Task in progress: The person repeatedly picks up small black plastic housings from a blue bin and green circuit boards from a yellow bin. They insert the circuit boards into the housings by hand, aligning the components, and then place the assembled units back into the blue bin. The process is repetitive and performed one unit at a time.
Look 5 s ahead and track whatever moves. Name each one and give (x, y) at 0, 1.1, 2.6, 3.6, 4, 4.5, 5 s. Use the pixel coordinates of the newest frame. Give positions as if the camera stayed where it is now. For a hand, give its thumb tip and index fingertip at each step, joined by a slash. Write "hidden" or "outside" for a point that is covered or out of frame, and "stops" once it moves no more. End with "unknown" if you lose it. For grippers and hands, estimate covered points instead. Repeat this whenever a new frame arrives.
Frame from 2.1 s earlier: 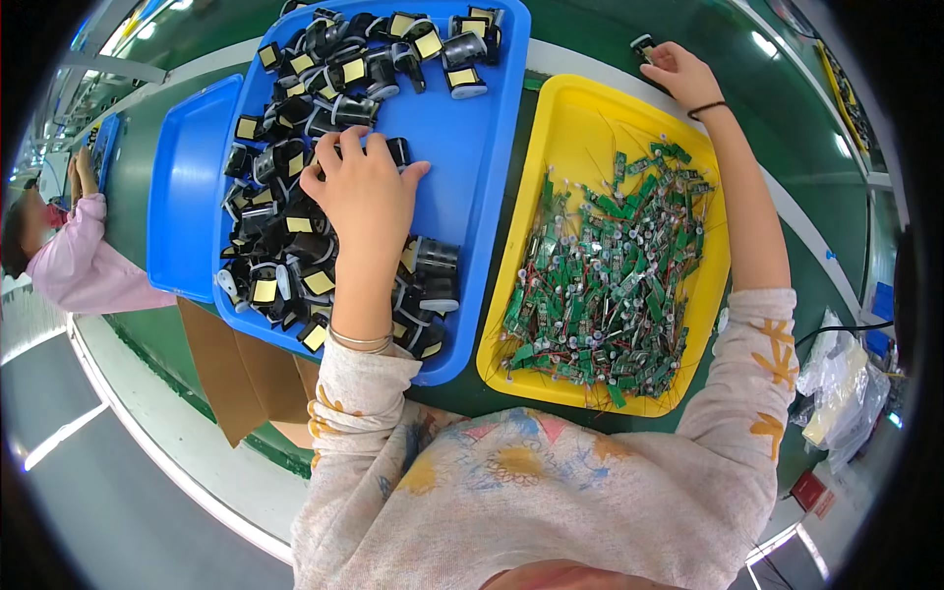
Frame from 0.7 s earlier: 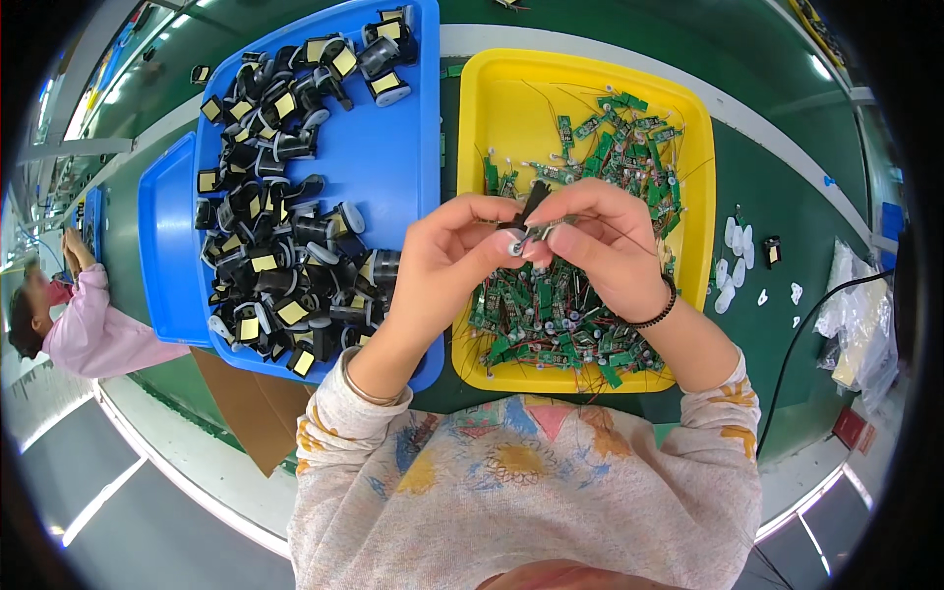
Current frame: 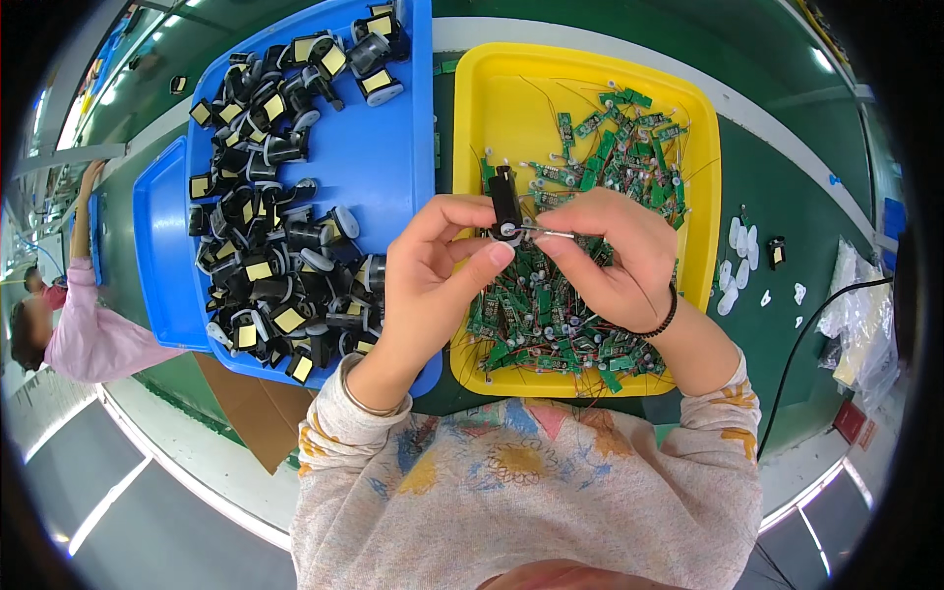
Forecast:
black plastic housing: (504, 202) (514, 216) (491, 243) (494, 242) (492, 225) (500, 235) (514, 231)
green circuit board: (552, 235) (573, 271) (558, 258) (530, 252) stops
left hand: (507, 253)/(495, 220) (508, 259)/(506, 229) (520, 286)/(481, 221) (491, 243)/(489, 194) (512, 247)/(489, 183) (525, 265)/(496, 190) (517, 265)/(516, 196)
right hand: (549, 237)/(551, 219) (543, 268)/(549, 249) (530, 264)/(528, 251) (543, 257)/(538, 239) (537, 251)/(535, 225) (539, 263)/(537, 242) (535, 266)/(548, 263)

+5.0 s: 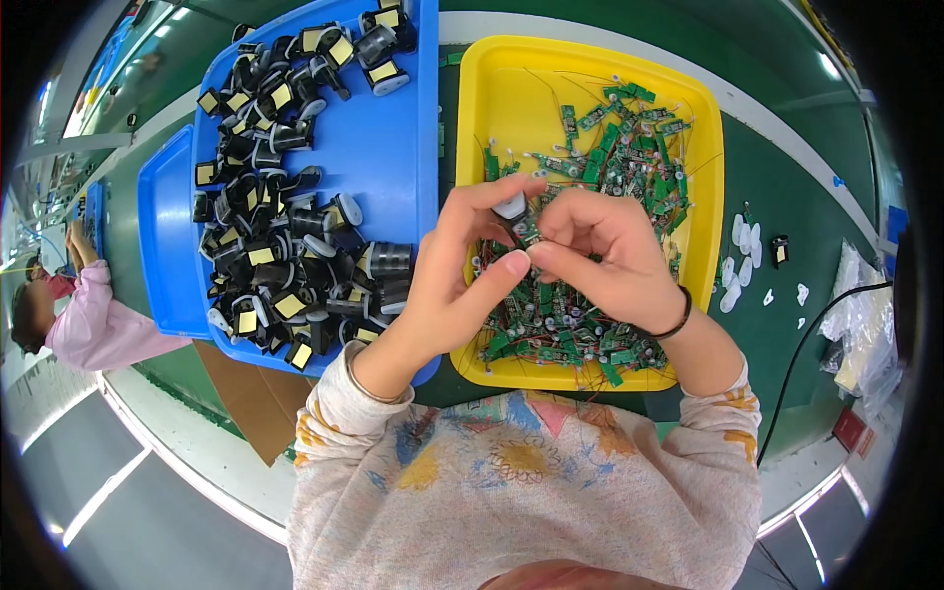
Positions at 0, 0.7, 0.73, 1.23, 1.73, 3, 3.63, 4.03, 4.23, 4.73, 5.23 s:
black plastic housing: (515, 217) (500, 216) (501, 216) (566, 25) outside outside hidden hidden hidden hidden hidden
green circuit board: (529, 233) (516, 233) (517, 232) (579, 43) hidden hidden hidden hidden hidden hidden hidden
black plastic housing: hidden hidden hidden hidden hidden (497, 197) (508, 205) (514, 217) (510, 220) (497, 211) (496, 217)
green circuit board: hidden hidden hidden hidden hidden (545, 227) (559, 266) (551, 276) (543, 267) (532, 239) (542, 254)
left hand: (518, 252)/(517, 184) (509, 243)/(512, 179) (511, 240)/(512, 177) (364, 176)/(321, 167) (365, 213)/(343, 194) (512, 255)/(487, 213) (507, 257)/(491, 221) (496, 258)/(491, 228) (487, 254)/(493, 226) (508, 269)/(483, 229) (503, 273)/(479, 223)
right hand: (536, 253)/(549, 251) (529, 255)/(535, 237) (529, 255)/(534, 235) (582, 56)/(587, 43) (600, 75)/(574, 51) (537, 234)/(549, 222) (533, 260)/(546, 254) (522, 274)/(530, 262) (515, 271)/(522, 255) (523, 249)/(526, 231) (528, 261)/(537, 250)

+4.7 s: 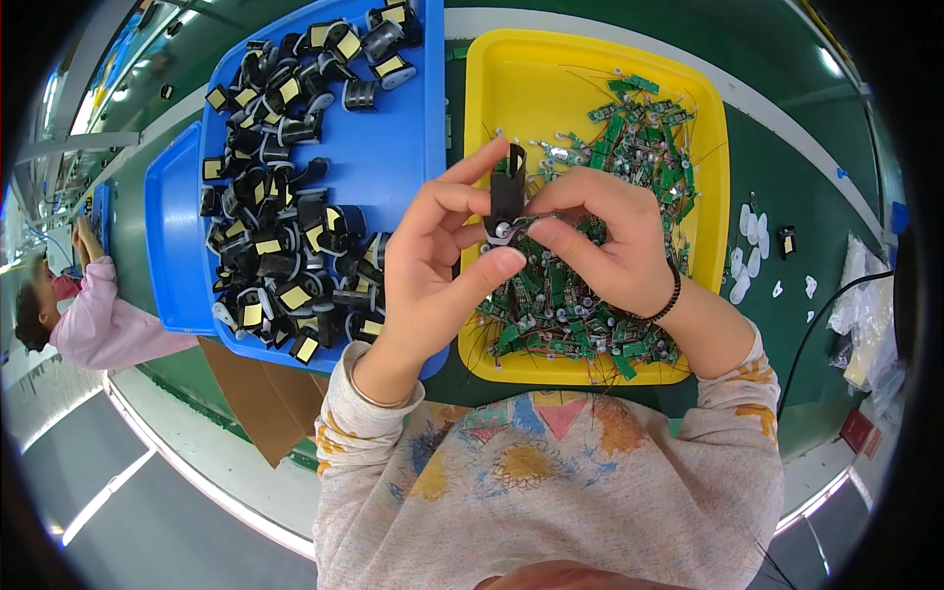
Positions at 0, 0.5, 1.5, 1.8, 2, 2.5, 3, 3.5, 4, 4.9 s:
black plastic housing: (507, 193) (506, 200) (512, 205) (500, 209) (484, 220) (482, 236) (496, 231) (484, 207) (512, 205) (504, 192)
green circuit board: (543, 223) (553, 237) (545, 242) (547, 232) (536, 238) (528, 250) (540, 245) (532, 238) (548, 216) (523, 228)
left hand: (519, 252)/(494, 211) (513, 255)/(489, 206) (502, 247)/(496, 209) (522, 264)/(483, 208) (526, 265)/(491, 181) (532, 281)/(493, 195) (530, 278)/(509, 186) (490, 236)/(455, 171) (518, 238)/(478, 173) (510, 241)/(489, 178)
right hand: (534, 232)/(537, 214) (539, 246)/(548, 232) (531, 254)/(538, 236) (532, 244)/(535, 230) (530, 252)/(533, 235) (527, 258)/(530, 241) (531, 254)/(531, 233) (540, 245)/(531, 230) (549, 214)/(554, 203) (531, 243)/(546, 229)

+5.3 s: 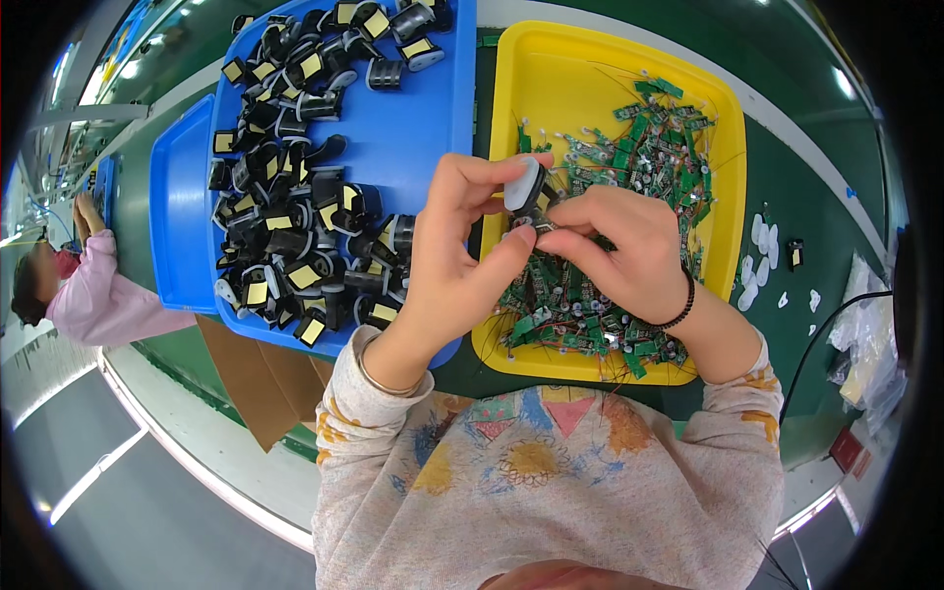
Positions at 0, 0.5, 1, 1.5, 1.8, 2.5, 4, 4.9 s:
black plastic housing: (528, 190) (528, 187) (578, 49) outside outside outside hidden hidden
green circuit board: (540, 223) (550, 223) (595, 66) hidden hidden hidden hidden hidden
green circuit board: hidden hidden hidden hidden hidden (550, 160) (590, 233) (583, 247)
black plastic housing: hidden hidden hidden hidden hidden (411, 168) (395, 187) (395, 187)
left hand: (528, 230)/(518, 170) (529, 222)/(515, 168) (428, 172)/(393, 142) (395, 190)/(382, 157) (434, 190)/(437, 161) (414, 189)/(397, 175) (546, 250)/(519, 202) (539, 238)/(524, 196)
right hand: (549, 243)/(563, 224) (555, 241)/(555, 220) (608, 87)/(611, 66) (614, 35)/(615, 21) (578, 145)/(590, 127) (561, 166)/(549, 148) (557, 215)/(580, 216) (557, 227)/(575, 228)

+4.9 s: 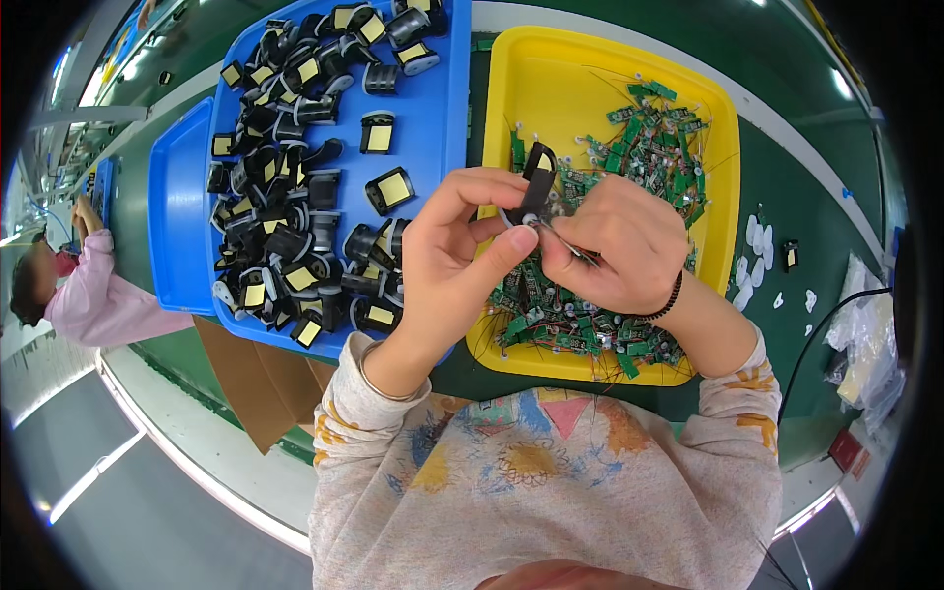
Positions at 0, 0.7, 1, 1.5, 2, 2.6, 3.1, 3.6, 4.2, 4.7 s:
black plastic housing: (535, 184) (541, 199) (535, 210) (520, 199) (503, 210) (497, 191) (512, 192) (515, 195) (525, 203) (517, 199)
green circuit board: (575, 248) (569, 254) (567, 261) (556, 224) (543, 236) (543, 209) (546, 200) (544, 218) (544, 224) (523, 226)
left hand: (532, 239)/(518, 198) (522, 233)/(521, 203) (510, 242)/(514, 212) (541, 256)/(507, 216) (525, 250)/(491, 227) (503, 216)/(485, 160) (524, 219)/(504, 157) (529, 227)/(508, 160) (527, 236)/(523, 164) (512, 232)/(523, 167)
right hand: (550, 228)/(568, 230) (538, 241)/(557, 238) (533, 253)/(545, 242) (549, 228)/(552, 217) (541, 243)/(540, 233) (550, 219)/(543, 196) (554, 209)/(552, 196) (551, 222)/(552, 208) (546, 230)/(550, 233) (537, 243)/(555, 228)

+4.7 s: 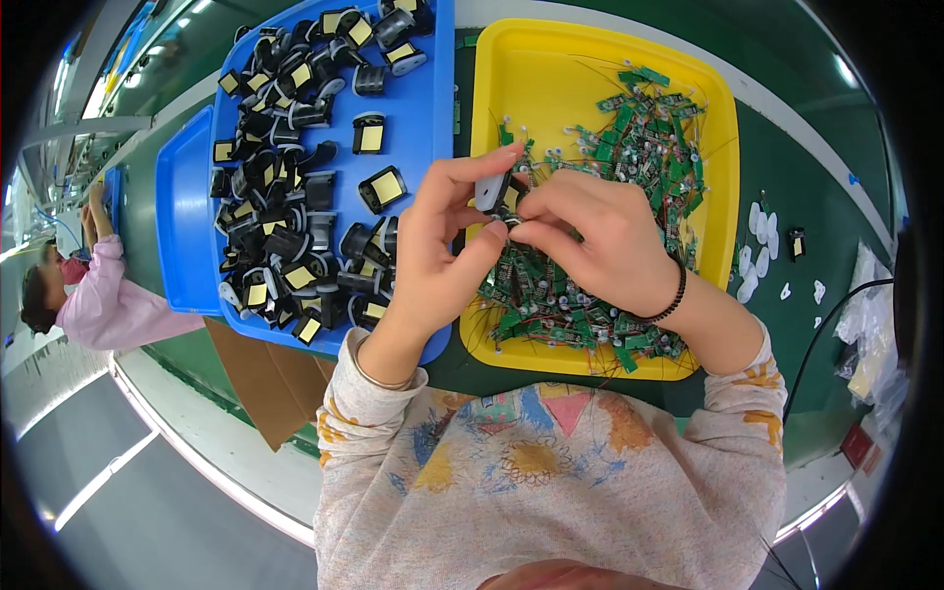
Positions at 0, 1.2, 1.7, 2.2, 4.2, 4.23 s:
black plastic housing: (499, 193) outside outside hidden hidden hidden
black plastic housing: (369, 134) (434, 120) (489, 139) (492, 149) (496, 159) (500, 161)
green circuit board: hidden hidden (524, 163) (536, 175) (529, 203) (533, 202)
left hand: (498, 227)/(505, 160) (455, 147)/(408, 116) (494, 185)/(480, 142) (500, 195)/(489, 157) (490, 208)/(483, 176) (496, 211)/(487, 177)
right hand: (523, 236)/(541, 221) (539, 156)/(521, 154) (537, 156)/(514, 136) (557, 173)/(566, 150) (524, 209)/(531, 192) (522, 205)/(530, 184)

